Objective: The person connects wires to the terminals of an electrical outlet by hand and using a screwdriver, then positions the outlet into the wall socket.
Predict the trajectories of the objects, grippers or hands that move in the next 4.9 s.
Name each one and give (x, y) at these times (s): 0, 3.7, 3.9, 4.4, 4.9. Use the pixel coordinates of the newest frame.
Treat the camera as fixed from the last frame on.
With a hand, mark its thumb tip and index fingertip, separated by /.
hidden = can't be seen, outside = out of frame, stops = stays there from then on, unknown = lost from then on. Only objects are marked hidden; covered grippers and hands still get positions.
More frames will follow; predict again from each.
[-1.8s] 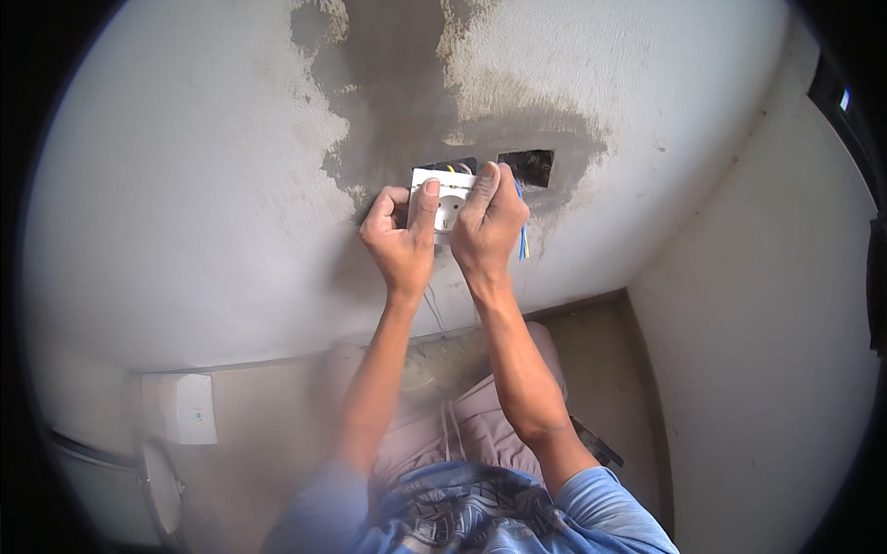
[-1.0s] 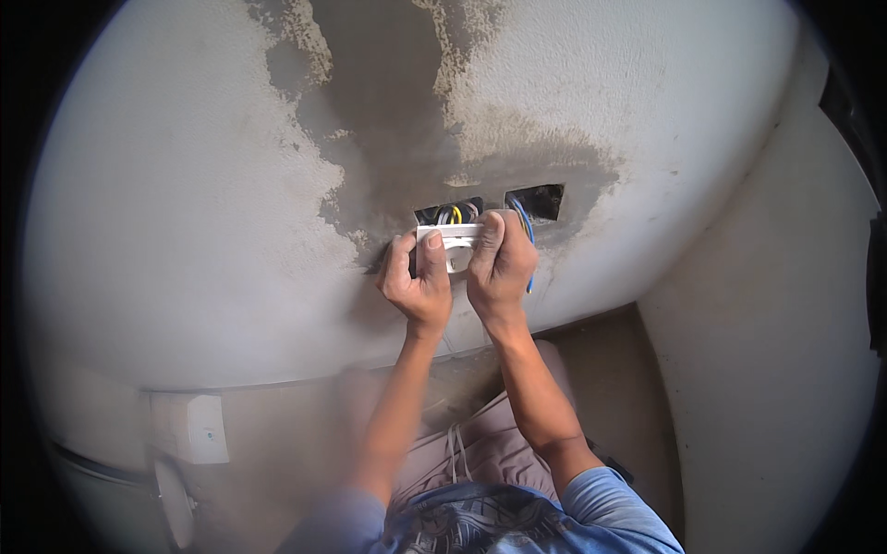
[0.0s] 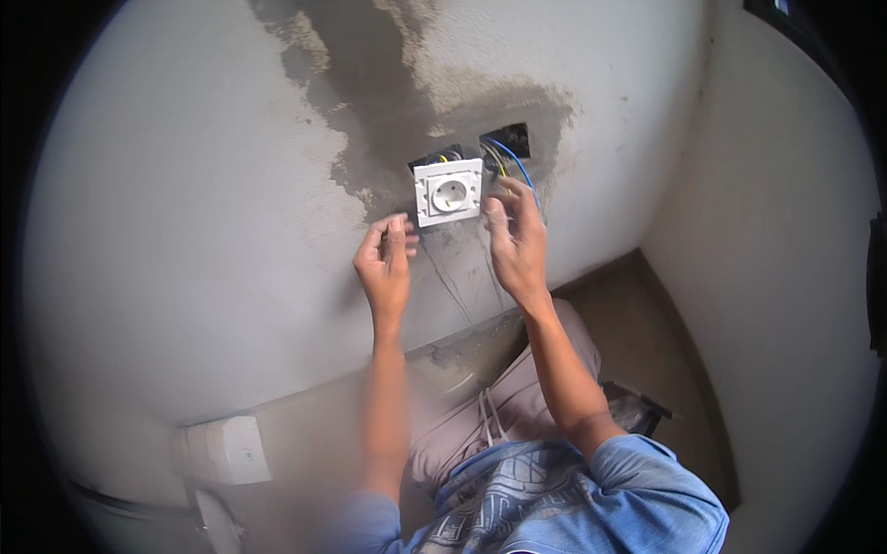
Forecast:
white electrical outlet: (449, 191) (465, 205) (467, 205) (478, 210) (477, 215)
left hand: (396, 219)/(400, 211) (436, 197)/(426, 187) (444, 211)/(432, 206) (452, 219)/(443, 216) (451, 231)/(444, 225)
right hand: (499, 198)/(503, 177) (489, 195)/(491, 192) (493, 202)/(495, 200) (503, 202)/(504, 198) (504, 214)/(503, 210)

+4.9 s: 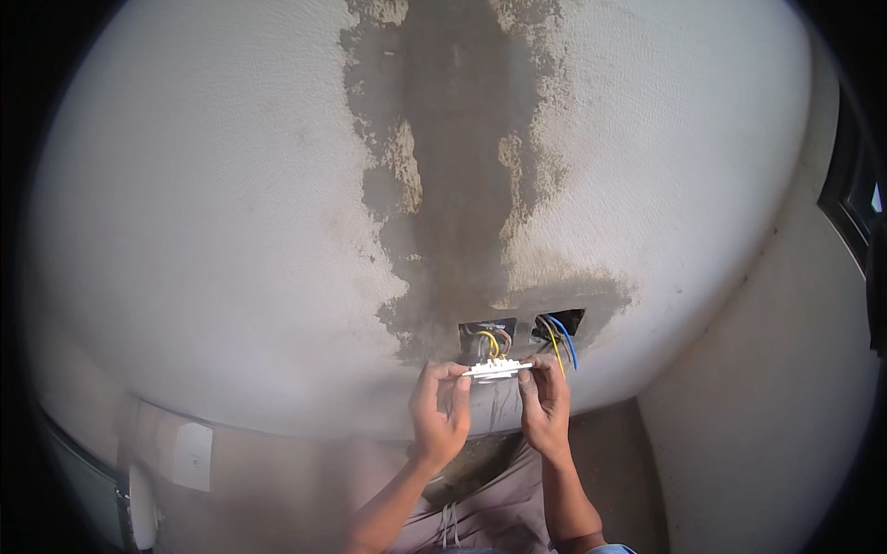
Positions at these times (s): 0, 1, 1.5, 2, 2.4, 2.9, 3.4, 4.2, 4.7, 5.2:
white electrical outlet: (496, 370) (508, 384) (508, 386) (503, 384) (502, 369) (510, 358) (494, 358) (498, 359) (494, 350) (489, 356)
left hand: (466, 379)/(461, 370) (493, 396)/(479, 364) (493, 397)/(478, 367) (485, 398)/(474, 369) (486, 387)/(480, 355) (510, 367)/(506, 353) (495, 366)/(491, 337) (495, 338)/(499, 340) (485, 323)/(493, 327) (485, 338)/(493, 339)
right hand: (522, 372)/(522, 366) (529, 386)/(534, 374) (529, 388)/(533, 375) (520, 397)/(528, 385) (509, 402)/(525, 377) (523, 415)/(541, 378) (497, 485)/(497, 466) (481, 501)/(480, 483) (549, 386)/(551, 362) (521, 367)/(518, 319)

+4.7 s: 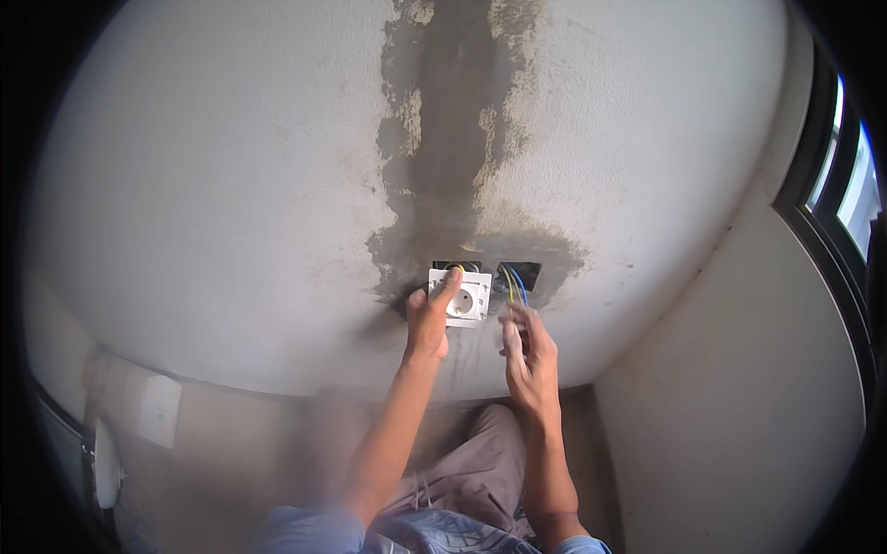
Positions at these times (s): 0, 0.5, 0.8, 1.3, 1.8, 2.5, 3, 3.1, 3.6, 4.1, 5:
left hand: (454, 272)/(461, 278) (453, 284)/(460, 289) (468, 292)/(462, 295) (478, 286)/(476, 290) (466, 285)/(465, 288) (475, 289)/(475, 294) (464, 274)/(469, 277) (466, 275)/(471, 277) (458, 279)/(463, 283) (453, 291)/(457, 287) (470, 286)/(473, 284)
right hand: (506, 332)/(509, 313) (482, 310)/(483, 268) (525, 299)/(475, 259) (541, 287)/(483, 259) (532, 294)/(471, 260) (535, 287)/(484, 264) (521, 303)/(487, 264) (516, 313)/(507, 278) (472, 316)/(476, 294) (461, 306)/(465, 285) (471, 300)/(474, 282)

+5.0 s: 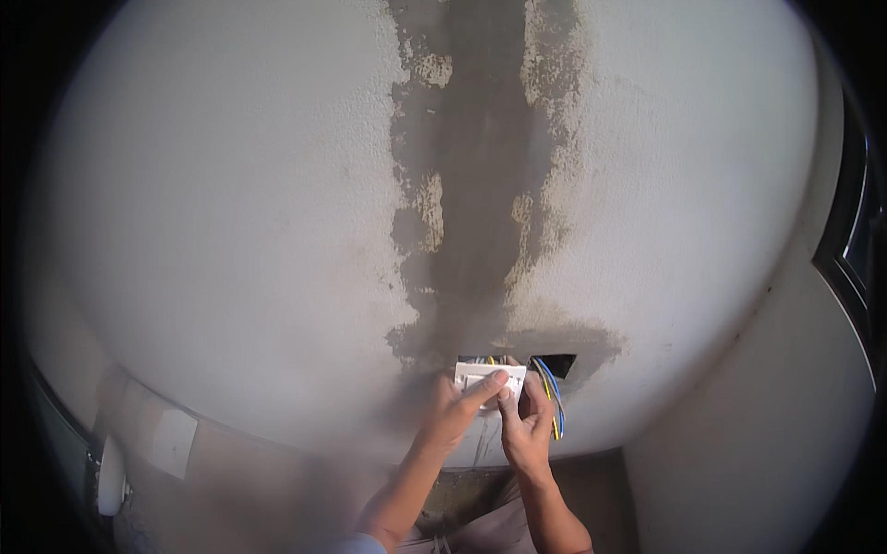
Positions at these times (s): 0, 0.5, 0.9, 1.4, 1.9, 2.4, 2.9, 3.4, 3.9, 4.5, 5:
white electrical outlet: (489, 385) (484, 386) (487, 381) (487, 364) (482, 369) (475, 387) (498, 387) (510, 382) stops
left hand: (496, 376)/(500, 371) (455, 369)/(447, 356) (475, 355)/(463, 361) (467, 339)/(460, 351) (464, 345)/(458, 360) (472, 402)/(462, 399) (506, 416)/(489, 399) (512, 410)/(500, 396) (506, 397)/(495, 383) (503, 396)/(497, 392) (490, 391)/(493, 391)
right hand: (497, 389)/(501, 368) (504, 387)/(533, 356) (535, 336)/(580, 300) (526, 330)/(571, 291) (520, 330)/(573, 300) (528, 337)/(586, 308) (517, 343)/(582, 303) (538, 345)/(598, 300) (527, 343)/(591, 298) (539, 351)/(602, 310) (527, 376)/(579, 355)

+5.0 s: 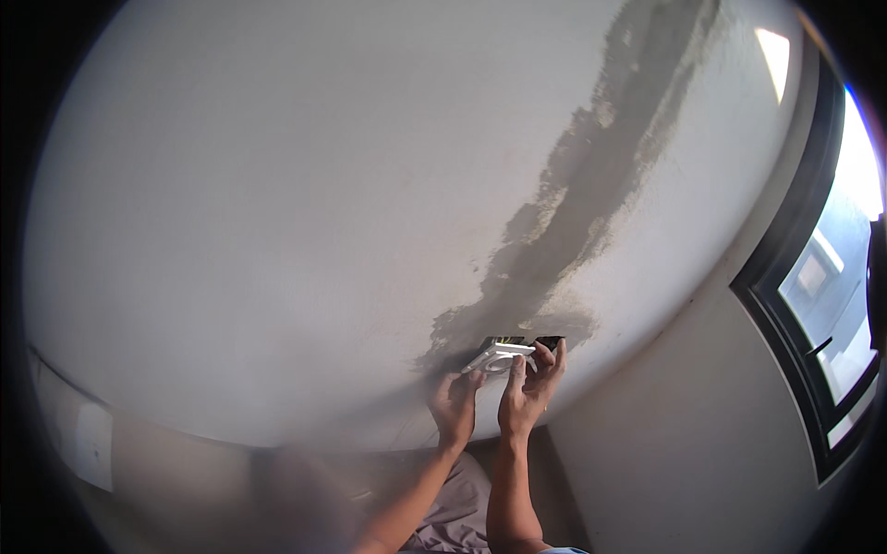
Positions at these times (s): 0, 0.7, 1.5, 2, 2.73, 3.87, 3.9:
white electrical outlet: (499, 359) (493, 361) (498, 358) (510, 355) (498, 363) (507, 377) (506, 378)
left hand: (475, 371)/(474, 371) (455, 389)/(441, 387) (460, 385)/(448, 374) (465, 385)/(461, 364) (456, 365)/(474, 334) (470, 373)/(464, 351) (469, 374)/(463, 352)
right hand: (520, 356)/(562, 339) (482, 378)/(513, 352) (483, 380)/(514, 355) (492, 371)/(519, 344) (442, 462)/(458, 429) (495, 374)/(511, 363) (496, 374)/(511, 364)

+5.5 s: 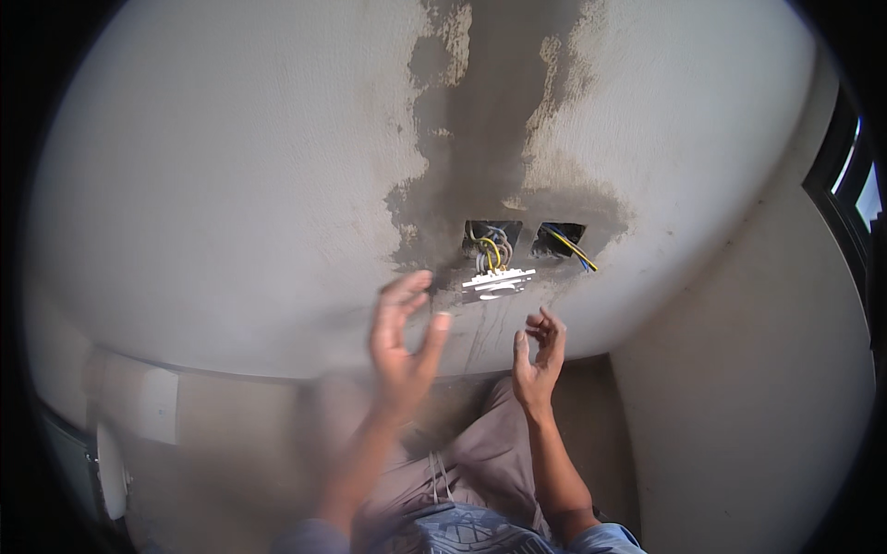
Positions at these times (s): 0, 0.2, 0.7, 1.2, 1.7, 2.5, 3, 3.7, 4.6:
white electrical outlet: (499, 284) (499, 284) (499, 284) (499, 284) (499, 284) (499, 284) (488, 293) (449, 288) (432, 287)
green and black screwdriver: hidden hidden hidden hidden outside (641, 495) (663, 440) (571, 319) (490, 335)
left hand: (445, 317)/(421, 276) (280, 483)/(282, 463) unknown
right hand: (521, 334)/(541, 309) (496, 400)/(503, 384) (485, 453)/(483, 444) (626, 528)/(619, 527) outside outside (648, 465)/(654, 432) (599, 325)/(588, 311) (537, 354)/(563, 329)

